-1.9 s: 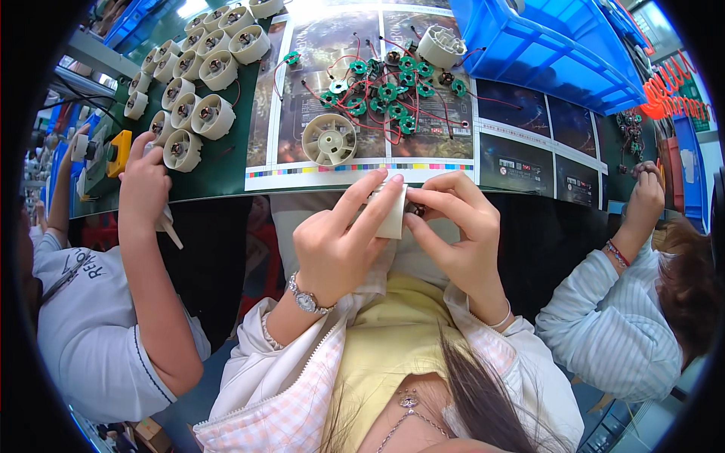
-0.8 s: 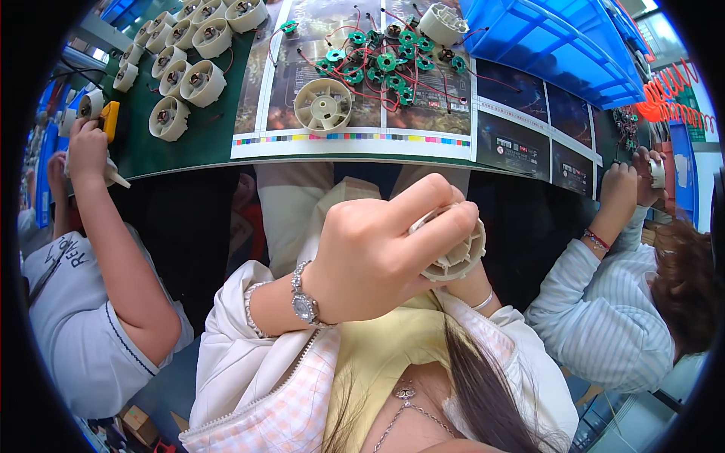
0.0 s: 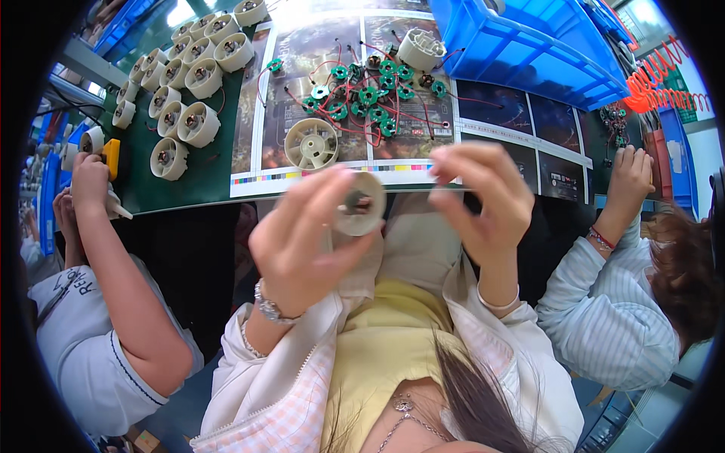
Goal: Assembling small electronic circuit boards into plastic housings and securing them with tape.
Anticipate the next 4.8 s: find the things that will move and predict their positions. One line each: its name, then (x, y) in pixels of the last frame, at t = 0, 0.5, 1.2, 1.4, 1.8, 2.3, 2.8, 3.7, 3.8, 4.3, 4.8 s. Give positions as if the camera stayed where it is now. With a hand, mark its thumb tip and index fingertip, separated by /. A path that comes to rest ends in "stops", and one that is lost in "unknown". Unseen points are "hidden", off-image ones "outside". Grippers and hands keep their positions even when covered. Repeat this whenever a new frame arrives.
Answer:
round white plastic housing: (357, 204) (199, 165) stops
round white plastic housing: (312, 145) (312, 145) (321, 157) (331, 181) (343, 212) (358, 204) (359, 206) (374, 223) (381, 229) (430, 253) (434, 245)
small circuit board with red wires: (359, 204) (194, 164) stops
small circuit board with red wires: (438, 88) (444, 103) (438, 189) (434, 226) (436, 244) (424, 237) (432, 241) (400, 219) (404, 227) hidden hidden
left hand: (360, 222)/(359, 176) (223, 176)/(203, 155) (333, 178)/(309, 133) (351, 196)/(317, 150) (366, 227)/(350, 178) (350, 219)/(363, 193) (360, 230)/(361, 181) (368, 246)/(374, 208) (373, 253)/(381, 215) (443, 262)/(446, 216) (445, 266)/(461, 225)
right hand: (427, 190)/(432, 159) (443, 110)/(447, 97) (427, 209)/(418, 198) (406, 232)/(401, 228) (403, 257)/(405, 258) (393, 241)/(394, 246) (395, 239)/(402, 235) (397, 238)/(390, 213) (399, 246)/(394, 221) (403, 258)/(400, 239) (421, 252)/(425, 234)

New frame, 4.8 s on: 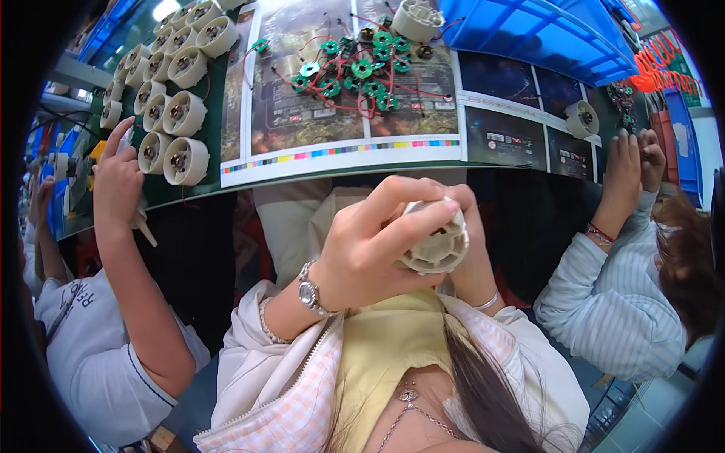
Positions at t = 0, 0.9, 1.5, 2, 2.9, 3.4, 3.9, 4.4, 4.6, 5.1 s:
round white plastic housing: (432, 236) (243, 160) (109, 165) stops
round white plastic housing: (581, 119) (582, 121) (417, 177) (220, 180) (140, 166) stops
round white plastic housing: (417, 19) (417, 19) (417, 19) (417, 19) (417, 19) (417, 19) (417, 19) (344, 149) (343, 179) (327, 192)
small circuit board with red wires: hidden (241, 159) (104, 165) stops
small circuit board with red wires: hidden hidden hidden hidden (358, 173) (454, 166) (488, 117) (487, 152) (448, 213) hidden
left hand: (446, 253)/(461, 212) (266, 170)/(237, 142) (316, 204)/(257, 151) (246, 183)/(209, 173) (310, 192)/(302, 146) (361, 169)/(350, 164) (417, 36)/(404, 1) (370, 169)/(339, 96) (364, 214)/(325, 141) (361, 210)/(318, 149)
right hand: (421, 236)/(424, 218) (567, 119)/(585, 102) (404, 200)/(426, 152) (374, 160)/(375, 130) (339, 176)/(336, 170) (409, 163)/(406, 156) (466, 105)/(457, 101) (437, 139)/(435, 119) (399, 194)/(389, 179) (376, 230)/(364, 222)

